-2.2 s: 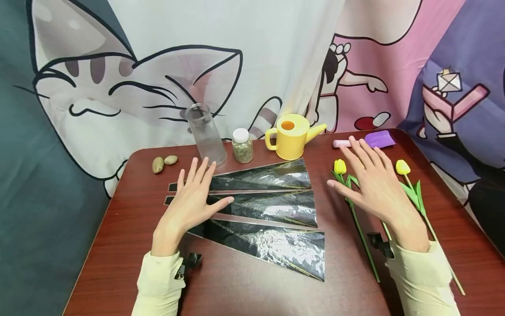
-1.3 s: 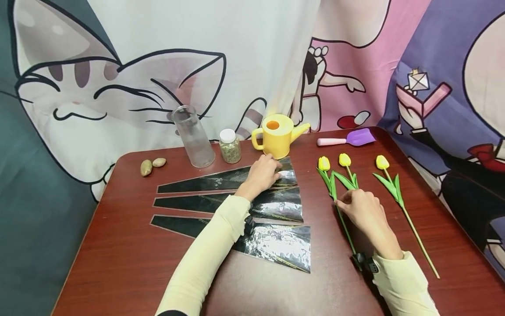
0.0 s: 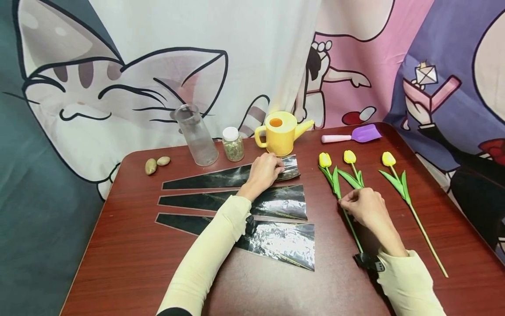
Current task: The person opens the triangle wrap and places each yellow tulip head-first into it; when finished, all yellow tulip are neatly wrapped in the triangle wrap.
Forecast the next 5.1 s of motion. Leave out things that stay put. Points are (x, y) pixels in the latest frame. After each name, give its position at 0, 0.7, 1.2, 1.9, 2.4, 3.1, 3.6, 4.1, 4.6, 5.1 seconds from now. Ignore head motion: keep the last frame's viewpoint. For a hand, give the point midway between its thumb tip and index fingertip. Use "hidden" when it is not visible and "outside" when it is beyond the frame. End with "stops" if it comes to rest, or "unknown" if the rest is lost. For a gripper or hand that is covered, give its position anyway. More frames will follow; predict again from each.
yellow tulip: (344, 210) (356, 153) (364, 149) (304, 160) (298, 166) (290, 169) stops
right hand: (345, 204) (353, 155) (356, 150) (303, 161) (297, 170) (302, 168) (323, 143) (321, 161) (325, 167) (326, 167)

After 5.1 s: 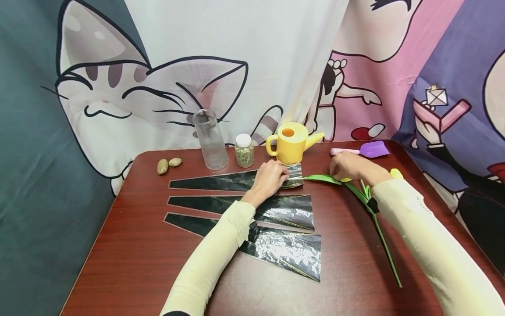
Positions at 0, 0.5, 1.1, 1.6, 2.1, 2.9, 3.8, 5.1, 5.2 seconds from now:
yellow tulip: (297, 179) (283, 178) (272, 179) (270, 179) (271, 179) (272, 179) (269, 180) (257, 180) (256, 180)
right hand: (335, 177) (316, 175) (306, 177) (305, 177) (321, 170) (323, 177) (319, 177) (311, 171) (314, 169)

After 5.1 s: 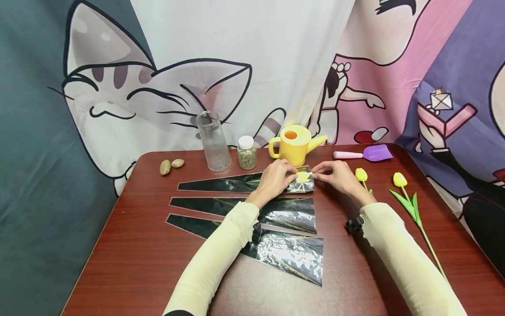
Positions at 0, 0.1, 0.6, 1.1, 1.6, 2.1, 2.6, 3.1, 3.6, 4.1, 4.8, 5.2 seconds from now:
yellow tulip: (379, 221) (379, 221) (379, 221) (379, 221) (379, 221) (377, 221) (377, 223) (377, 222) (374, 213) (382, 197) (383, 199) (358, 196)
left hand: (298, 175) (297, 175) (299, 180) (304, 210) (303, 214) (302, 215) (302, 210) (303, 209) (303, 208) (303, 206) stops
right hand: (313, 174) (317, 172) (337, 170) (376, 194) (381, 225) (380, 226) (380, 227) (380, 228) (374, 213) (382, 198) (377, 199) (351, 197)

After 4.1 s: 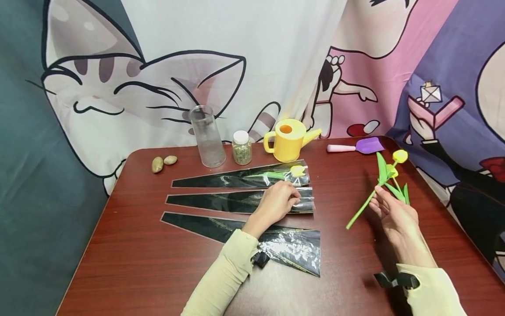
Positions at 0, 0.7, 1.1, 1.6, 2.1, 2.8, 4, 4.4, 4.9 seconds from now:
yellow tulip: (376, 190) (377, 191) (353, 189) (324, 195) (316, 199) (316, 199) (300, 201) (288, 201) (282, 202)
right hand: (377, 191) (371, 191) (347, 190) (319, 197) (317, 199) (357, 192) (341, 205) (326, 204) (321, 205)

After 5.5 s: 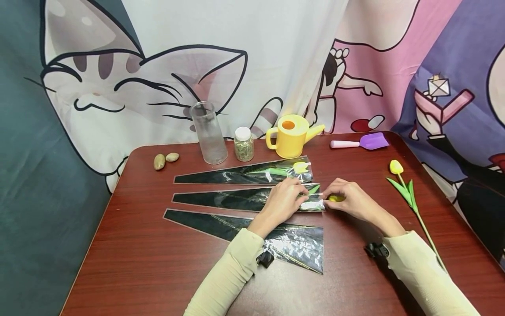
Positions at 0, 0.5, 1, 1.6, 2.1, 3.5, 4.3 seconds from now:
yellow tulip: (284, 200) (285, 201) (285, 201) (284, 201) (279, 201) (265, 202) (266, 201)
right hand: (324, 201) (342, 193) (345, 203) (346, 205) (339, 202) (330, 200) (357, 192)

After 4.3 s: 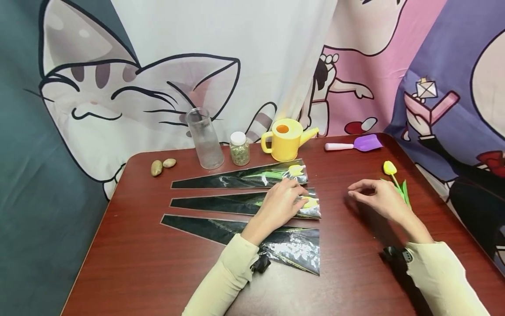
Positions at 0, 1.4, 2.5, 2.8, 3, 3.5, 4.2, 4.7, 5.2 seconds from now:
yellow tulip: (411, 213) (411, 213) (411, 213) (412, 214) (412, 212) (396, 202) (406, 214) (375, 219) (339, 229)
left hand: (308, 199) (306, 247) (307, 242) (309, 239) (309, 240) (311, 239) (312, 231) stops
right hand: (351, 193) (414, 217) (415, 217) (417, 217) (415, 212) (399, 204) (399, 218) (370, 223) (336, 231)

